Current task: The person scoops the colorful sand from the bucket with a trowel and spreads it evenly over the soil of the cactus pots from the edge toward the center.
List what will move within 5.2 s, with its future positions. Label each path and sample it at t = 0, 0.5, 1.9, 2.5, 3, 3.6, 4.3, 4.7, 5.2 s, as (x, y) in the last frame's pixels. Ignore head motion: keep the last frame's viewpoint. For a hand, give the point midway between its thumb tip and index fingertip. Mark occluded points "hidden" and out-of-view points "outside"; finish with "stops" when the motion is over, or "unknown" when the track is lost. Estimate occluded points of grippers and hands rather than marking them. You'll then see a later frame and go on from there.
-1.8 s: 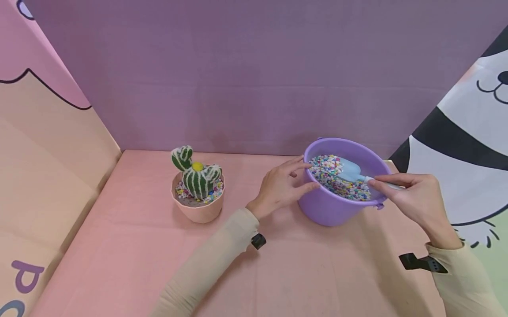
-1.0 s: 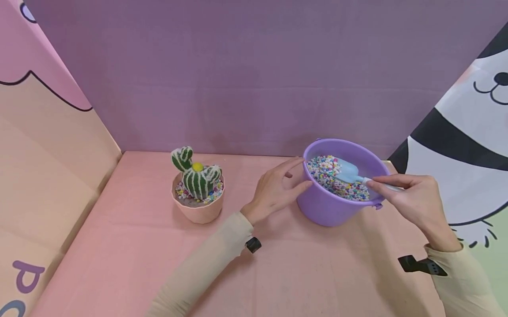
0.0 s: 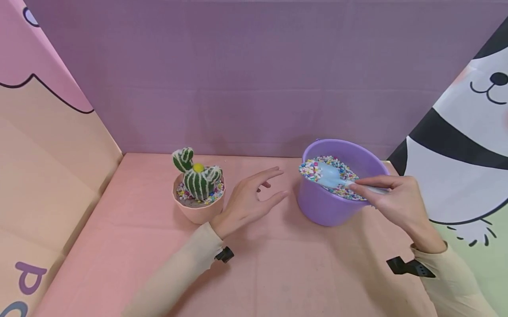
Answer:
light blue trowel: (333, 178) (323, 178) (284, 187) (267, 189) (253, 192) (242, 191) (237, 189) stops
left hand: (293, 181) (282, 182) (231, 198) (201, 194) (192, 197) (192, 200) (195, 205) stops
right hand: (359, 185) (350, 184) (311, 192) (294, 193) (279, 194) (265, 191) (258, 187) stops

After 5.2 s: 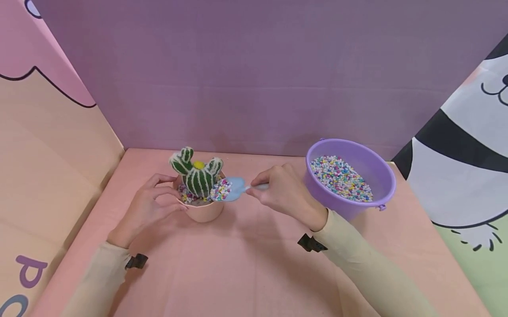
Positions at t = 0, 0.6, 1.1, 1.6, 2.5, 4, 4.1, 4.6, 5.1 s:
light blue trowel: (237, 188) (236, 188) (235, 188) (236, 188) (234, 190) (236, 188) (237, 187) (250, 176) (274, 165)
left hand: (195, 204) (191, 199) (195, 205) (192, 201) (190, 202) (192, 205) (191, 204) (175, 178) (188, 178)
right hand: (258, 187) (258, 188) (257, 187) (258, 188) (256, 188) (260, 187) (261, 188) (278, 179) (303, 173)

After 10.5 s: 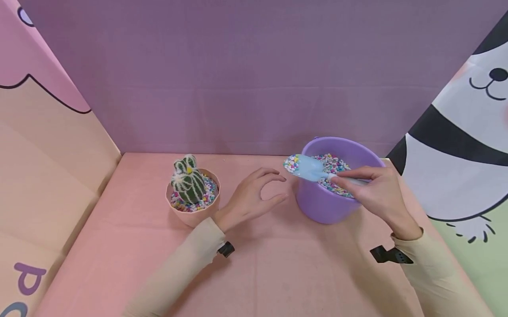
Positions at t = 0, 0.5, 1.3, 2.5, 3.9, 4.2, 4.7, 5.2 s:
light blue trowel: (312, 169) (299, 171) (268, 177) (239, 179) (223, 167) (224, 169) (226, 172) (236, 161)
left hand: (294, 187) (280, 198) (242, 213) (188, 198) (185, 201) (186, 201) (187, 200) (178, 173)
right hand: (342, 177) (329, 177) (297, 180) (265, 178) (250, 168) (249, 172) (252, 176) (265, 167)

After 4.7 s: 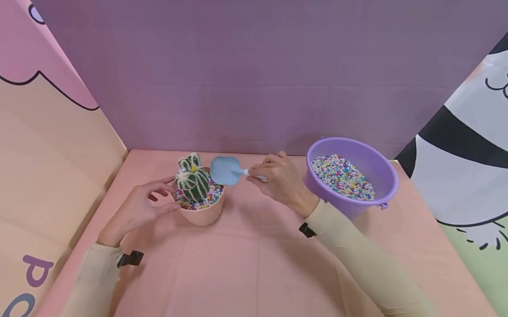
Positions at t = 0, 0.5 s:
light blue trowel: (231, 171) (241, 160)
left hand: (191, 198) (182, 171)
right hand: (257, 176) (270, 167)

